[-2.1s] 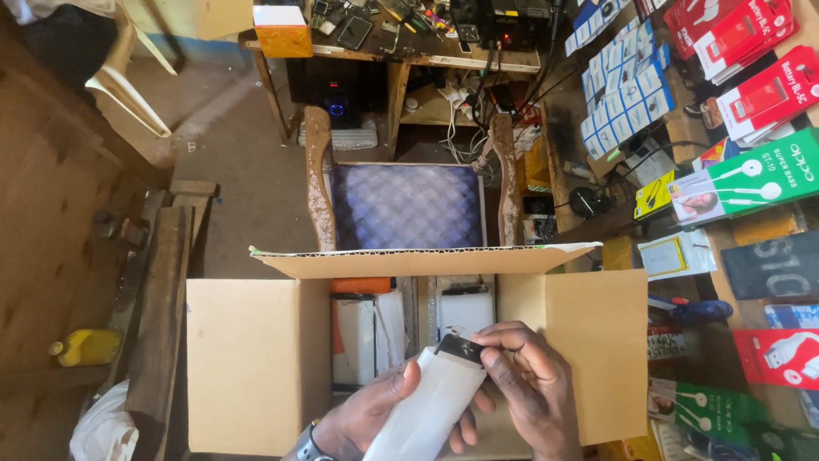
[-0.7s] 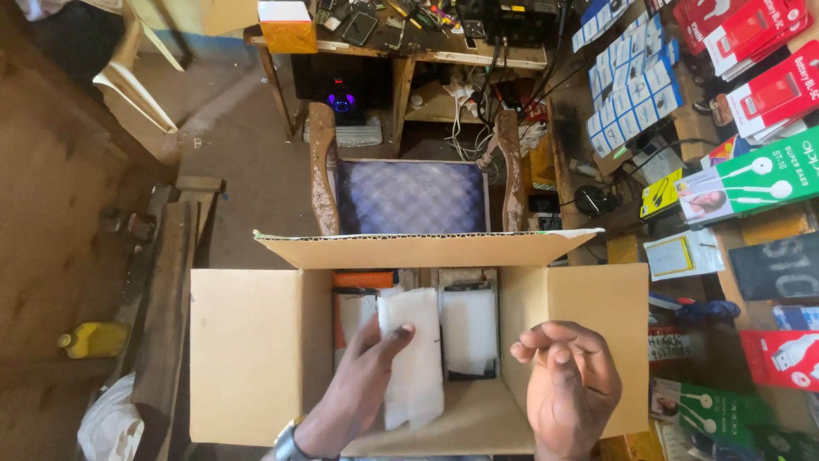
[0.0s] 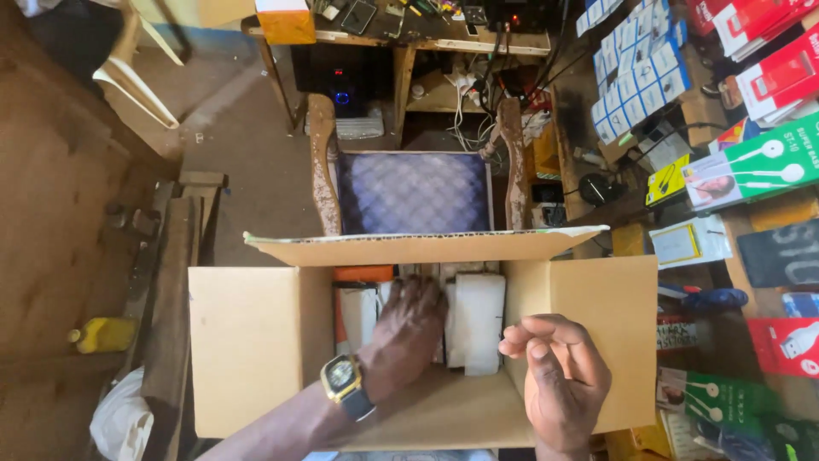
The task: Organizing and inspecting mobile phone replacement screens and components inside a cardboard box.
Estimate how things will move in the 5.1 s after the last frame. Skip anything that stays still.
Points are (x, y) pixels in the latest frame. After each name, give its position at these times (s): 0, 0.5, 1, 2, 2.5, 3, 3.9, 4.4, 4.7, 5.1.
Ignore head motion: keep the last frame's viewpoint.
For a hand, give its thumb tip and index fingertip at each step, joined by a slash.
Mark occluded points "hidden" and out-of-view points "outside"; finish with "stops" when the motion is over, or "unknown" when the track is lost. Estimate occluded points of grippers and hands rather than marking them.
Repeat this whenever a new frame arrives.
stack of phone screens with orange pack: (361, 311) (361, 311) (361, 311) (375, 299) (413, 303) (442, 296) (475, 315) (466, 278) stops
left hand: (414, 325)/(438, 289) (397, 382)/(418, 342) (392, 368)/(412, 335) (394, 352)/(395, 344) (405, 365)/(413, 339) (455, 327)/(433, 320) (469, 339)/(479, 316) (453, 344)/(458, 345) (426, 341)/(417, 313) (399, 323)/(385, 302)
right hand: (538, 347)/(530, 325) (517, 342)/(508, 324) (514, 343)/(503, 326) (515, 337)/(503, 321) (538, 339)/(528, 320) (546, 338)/(539, 319) (523, 339)/(514, 321) (443, 358)/(425, 332) (450, 366)/(436, 332) (451, 365)/(441, 332)

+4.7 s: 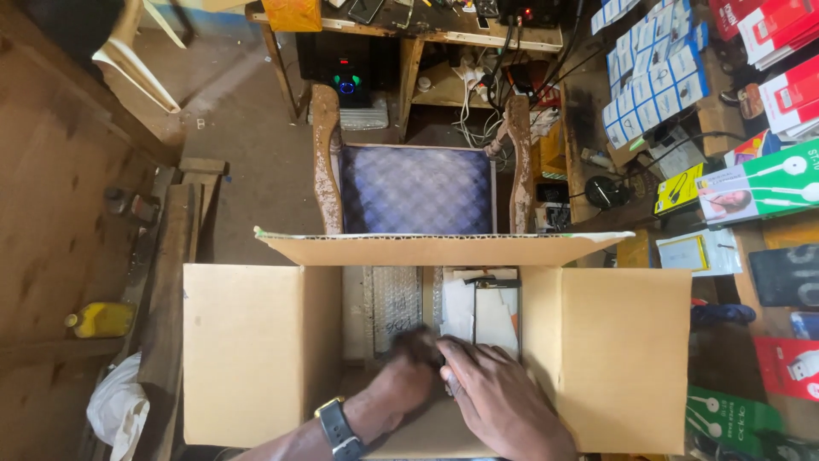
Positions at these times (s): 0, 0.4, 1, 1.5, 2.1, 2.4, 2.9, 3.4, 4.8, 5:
bubble-wrapped screen marked KD6: (395, 309) (395, 309) (404, 321) (410, 344) (415, 355) (421, 356) (405, 344) (420, 326) stops
left hand: (426, 348)/(418, 319) (399, 329)/(385, 306) (400, 330)/(417, 311) (395, 324)/(408, 316) (397, 323)/(409, 322) (397, 324)/(409, 322) (391, 323)/(402, 315) (418, 349)/(425, 328) (398, 376)/(406, 331) (409, 357)/(401, 326)
right hand: (451, 378)/(437, 341) (451, 375)/(442, 341) (444, 374)/(440, 339) (467, 377)/(443, 341) (468, 386)/(445, 342) (467, 394)/(448, 341) (475, 388)/(445, 338) (467, 379)/(443, 340) (446, 383)/(438, 344) (448, 380)/(438, 343)

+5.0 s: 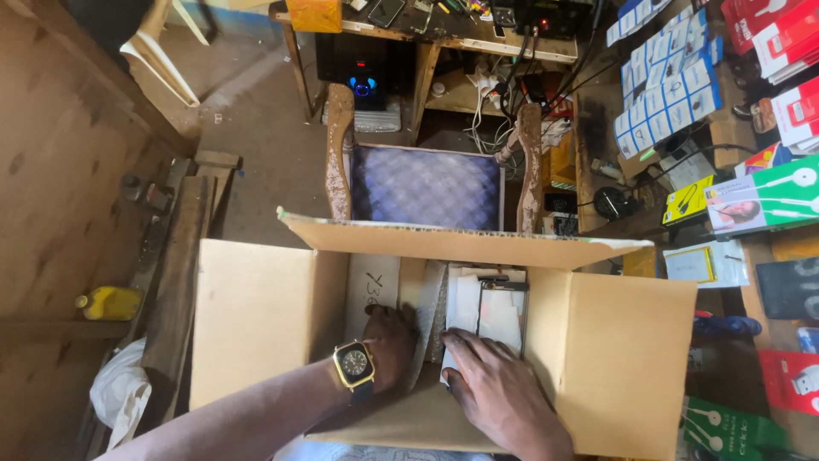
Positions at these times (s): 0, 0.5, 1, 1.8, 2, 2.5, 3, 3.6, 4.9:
bubble-wrapped screen marked KD6: (431, 320) (431, 320) (431, 320) (431, 320) (431, 320) (431, 320) (431, 309) (388, 284) (388, 284)
white foam sleeve marked Y360: (374, 295) (372, 298) (372, 304) (371, 301) (370, 303) (368, 288) (370, 308) (365, 306) (439, 336)
left hand: (411, 352)/(405, 322) (374, 363)/(374, 321) (357, 342)/(362, 293) (381, 340)/(399, 299) (386, 363)/(398, 329) (383, 351)/(382, 321) (413, 375)/(433, 328) (390, 360)/(388, 338) (412, 338)/(429, 318)
right hand: (449, 373)/(442, 336) (444, 376)/(441, 337) (444, 377)/(441, 336) (443, 378)/(440, 336) (444, 379)/(439, 337) (441, 375)/(440, 334) (446, 368)/(446, 330) (446, 373)/(442, 332) (468, 374)/(463, 361)

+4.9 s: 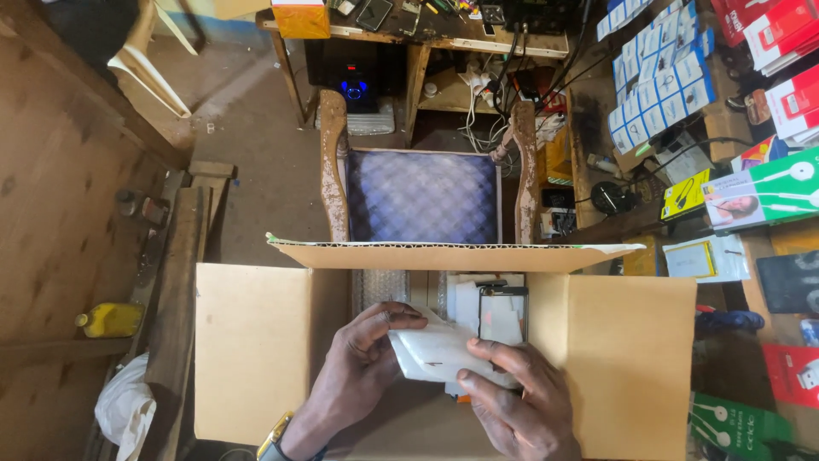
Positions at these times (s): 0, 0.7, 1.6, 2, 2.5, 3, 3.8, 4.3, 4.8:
stack of phone screens with orange pack: (488, 323) (488, 323) (488, 323) (488, 323) (488, 323) (488, 323) (498, 338) (496, 335) (411, 337)
white foam sleeve marked Y360: (438, 351) (433, 357) (445, 361) (403, 327) (381, 333) (378, 328) (378, 328) (378, 328) hidden
left hand: (412, 349)/(428, 329) (422, 361)/(433, 343) (417, 373)/(423, 377) (376, 328)/(379, 306) (381, 324)/(372, 325) (465, 341)/(430, 305) (506, 345)/(469, 339) (501, 337)/(448, 304) (413, 332)/(399, 320)
right hand: (470, 386)/(464, 373) (443, 387)/(437, 365) (444, 384)/(432, 351) (491, 374)/(490, 344) (525, 377)/(516, 354) (598, 369)/(598, 352) (582, 363)/(577, 348) stops

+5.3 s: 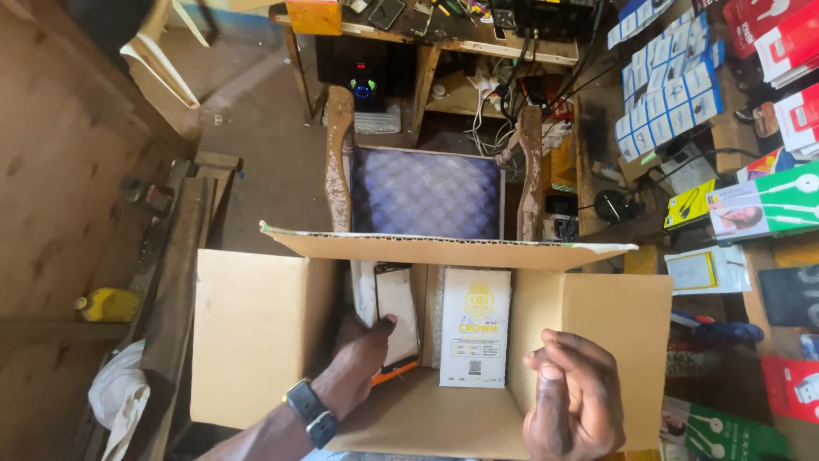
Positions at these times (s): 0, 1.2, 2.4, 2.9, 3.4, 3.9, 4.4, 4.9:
brown cardboard box: (433, 350) (433, 350) (425, 331) (422, 331) (418, 324) (415, 325) (412, 336) (416, 307)
left hand: (393, 315)/(370, 316) (282, 291)/(265, 269) (361, 361)/(345, 300) (353, 340)/(340, 291) (340, 330)/(334, 289) (277, 394)/(308, 362) (279, 412)/(301, 396) (322, 348)/(295, 248)
right hand: (557, 365)/(552, 349) (561, 359)/(556, 340) (518, 341)/(521, 310) (723, 355)/(709, 339) (733, 382)/(731, 358) (495, 342)/(498, 309) (512, 343)/(502, 310) (527, 378)/(538, 288)

